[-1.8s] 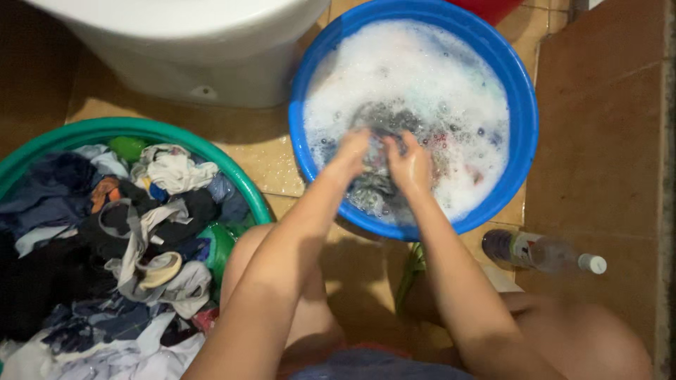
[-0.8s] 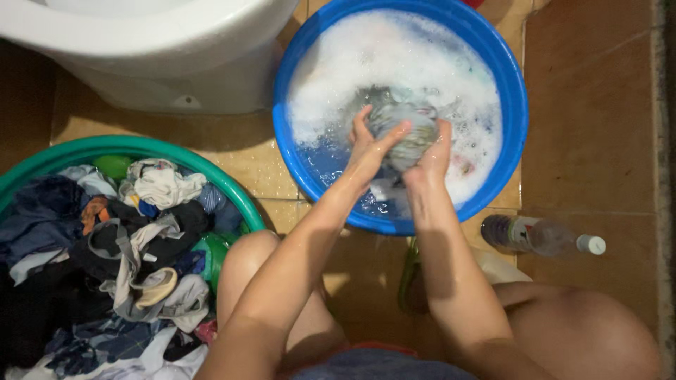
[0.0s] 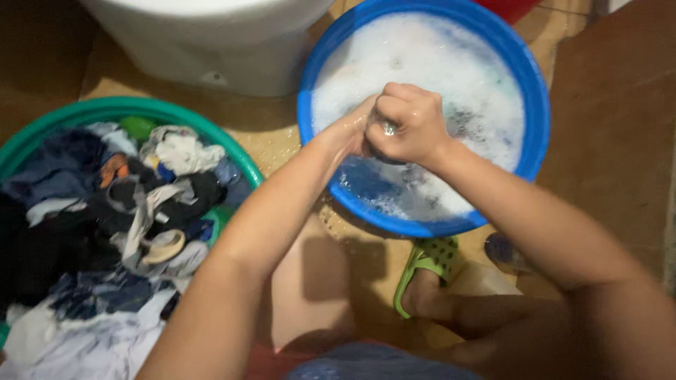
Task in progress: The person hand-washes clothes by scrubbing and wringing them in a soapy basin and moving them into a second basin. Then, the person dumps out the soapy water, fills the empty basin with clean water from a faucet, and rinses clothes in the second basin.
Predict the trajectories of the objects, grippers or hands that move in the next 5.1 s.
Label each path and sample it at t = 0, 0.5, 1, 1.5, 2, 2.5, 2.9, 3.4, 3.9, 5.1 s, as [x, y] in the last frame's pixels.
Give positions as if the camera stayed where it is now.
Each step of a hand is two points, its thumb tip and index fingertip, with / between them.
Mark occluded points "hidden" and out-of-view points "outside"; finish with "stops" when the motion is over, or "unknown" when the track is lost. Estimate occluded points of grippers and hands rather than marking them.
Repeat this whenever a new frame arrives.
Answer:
gray-blue garment with pink print: [387, 135] [247, 201] [259, 189] stops
small dark gray-green garment: hidden hidden [438, 131] [416, 113] [413, 95] [235, 124] [210, 135] [180, 150] stops
red patterned garment: hidden [448, 144] [448, 144] [448, 144] [448, 144] [448, 144] [448, 144] [426, 159] [429, 121] [415, 132]
left hand: [393, 96]/[402, 110] [234, 192]/[208, 181] [345, 122]/[341, 119] [404, 126]/[403, 132] [403, 67]/[412, 80] [212, 103]/[209, 112] [238, 108]/[232, 97] [399, 96]/[402, 104] [403, 105]/[400, 105] [408, 160]/[407, 123]
right hand: [375, 122]/[390, 121] [307, 170]/[307, 146] [445, 110]/[438, 111] [418, 133]/[423, 129] [422, 84]/[424, 94] [250, 110]/[252, 98] [376, 153]/[381, 126] [433, 144]/[431, 143] [452, 120]/[455, 116] [438, 134]/[430, 133]

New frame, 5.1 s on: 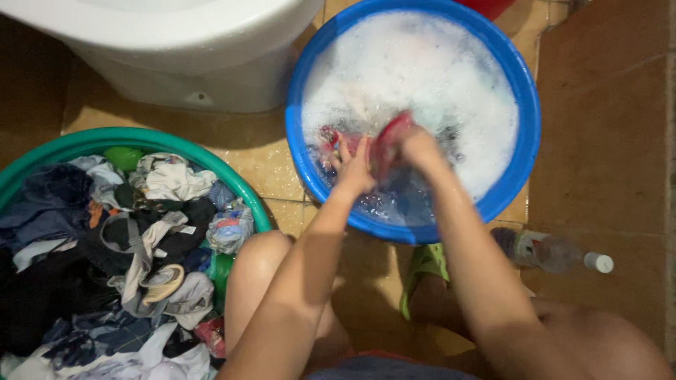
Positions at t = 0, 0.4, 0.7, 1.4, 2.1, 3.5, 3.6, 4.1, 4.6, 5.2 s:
red patterned garment: [375, 146] [411, 128] [380, 132] [364, 135] [66, 189] [73, 182] stops
plain gray garment: hidden hidden hidden hidden hidden [414, 117] [429, 115] [387, 125] [365, 125] [163, 209]
left hand: [373, 175]/[367, 137] [393, 119]/[394, 106] [389, 107]/[378, 107] [362, 105]/[371, 113] [216, 164]/[172, 153] [379, 150]/[353, 116] [380, 130]/[366, 100] [364, 105]/[379, 95] [349, 88]/[365, 90] [258, 121]/[267, 121]
right hand: [399, 145]/[391, 145] [441, 116]/[416, 119] [393, 129]/[371, 127] [358, 112]/[365, 114] [352, 131]/[367, 109] [467, 90]/[454, 97] [498, 91]/[479, 99] [397, 103]/[375, 101] [392, 99]/[395, 103] [247, 187]/[251, 169]

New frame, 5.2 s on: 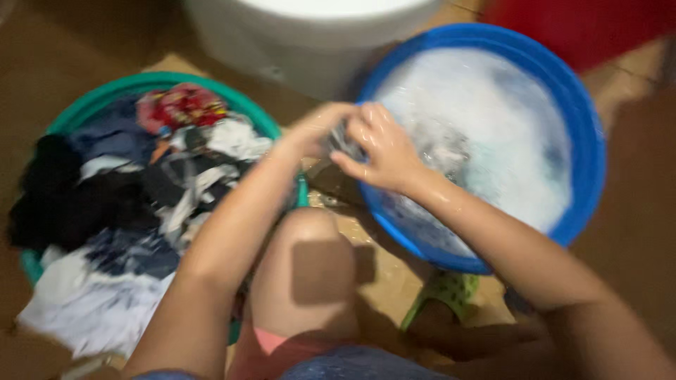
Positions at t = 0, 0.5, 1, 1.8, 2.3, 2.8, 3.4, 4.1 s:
plain gray garment: [345, 139] [139, 154] [175, 148] stops
cream patterned garment: hidden hidden hidden [407, 183] [444, 152] [471, 155] [501, 151] [424, 166]
left hand: [356, 116]/[363, 119] [219, 148]/[200, 130] [301, 129]/[295, 120] [403, 195]/[407, 177] [421, 176]/[415, 176] [436, 134]/[434, 133] [489, 138]/[492, 122] [391, 152]/[388, 148]
right hand: [339, 165]/[350, 150] [301, 140]/[296, 128] [425, 174]/[432, 164] [427, 196]/[430, 197] [455, 188]/[461, 180] [523, 162]/[531, 153] [563, 177]/[592, 156] [451, 197]/[448, 196]

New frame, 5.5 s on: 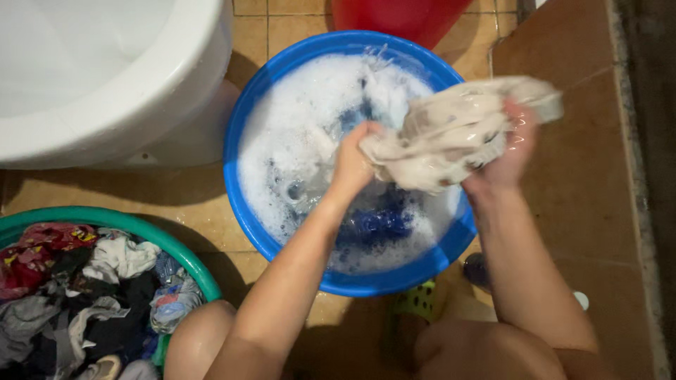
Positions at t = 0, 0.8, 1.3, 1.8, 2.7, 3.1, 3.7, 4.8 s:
cream patterned garment: [454, 135] [363, 141] [328, 151] [142, 199] [99, 224] stops
royal blue garment: [378, 224] [378, 224] hidden hidden [403, 189] [386, 177] [350, 145] [356, 143]
left hand: [401, 159]/[389, 131] [359, 121]/[362, 103] [361, 128]/[373, 132] [146, 190]/[143, 160] [361, 163]/[351, 166] [373, 175]/[379, 177] [332, 170]/[329, 154] [358, 177]/[344, 140]
right hand: [472, 111]/[460, 98] [428, 120]/[375, 139] [339, 182]/[336, 174] [192, 202]/[188, 182] [412, 120]/[409, 121] [400, 165]/[396, 147] [376, 166]/[369, 155] [376, 127]/[370, 122]

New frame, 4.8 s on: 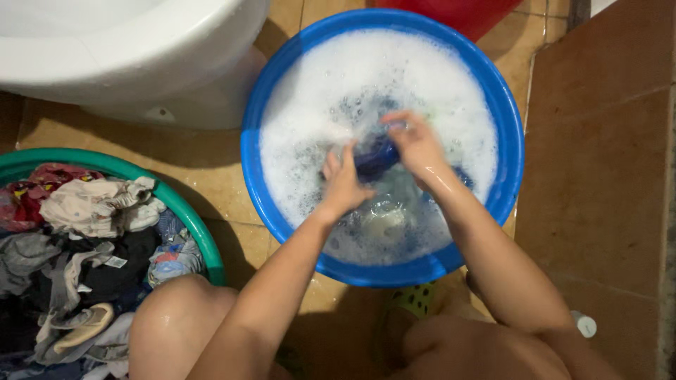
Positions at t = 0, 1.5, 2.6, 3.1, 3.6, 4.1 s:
royal blue garment: [376, 157] hidden [115, 243] stops
pale pink garment: [336, 134] hidden [364, 170] [370, 149] [354, 139] [222, 134]
left hand: [367, 186]/[359, 145] [202, 125]/[180, 112] [358, 191]/[344, 144] [352, 131]/[357, 124] [341, 101]/[349, 99] [215, 103]/[224, 101]
right hand: [397, 138]/[391, 132] [349, 126]/[340, 89] [379, 152]/[385, 151] [397, 111]/[365, 118] [370, 106]/[371, 111] [246, 148]/[247, 122]

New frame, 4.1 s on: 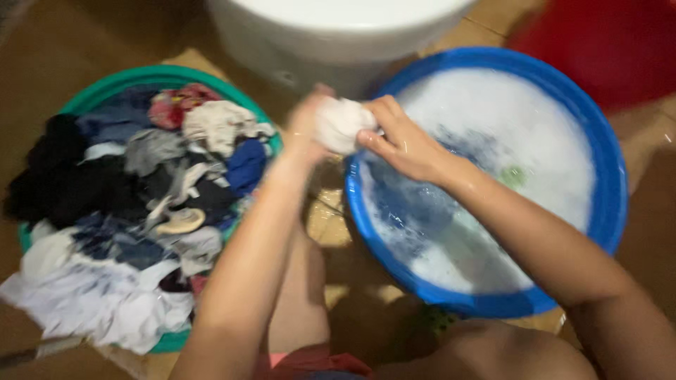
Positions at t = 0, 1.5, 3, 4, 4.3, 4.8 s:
pale pink garment: [343, 123] [201, 146] stops
white garment with green and blue print: [512, 176] [461, 201] [487, 176] [153, 137] [117, 167] [117, 167]
left hand: [327, 99]/[334, 101] [442, 230]/[421, 181] [475, 161]/[467, 159] [179, 142]/[224, 136] [296, 101]/[318, 103] [427, 163]/[441, 167]
right hand: [366, 141]/[370, 121] [466, 205]/[463, 213] [496, 165]/[459, 164] [361, 120]/[361, 92] [437, 200]/[443, 180] [435, 177]/[436, 161]

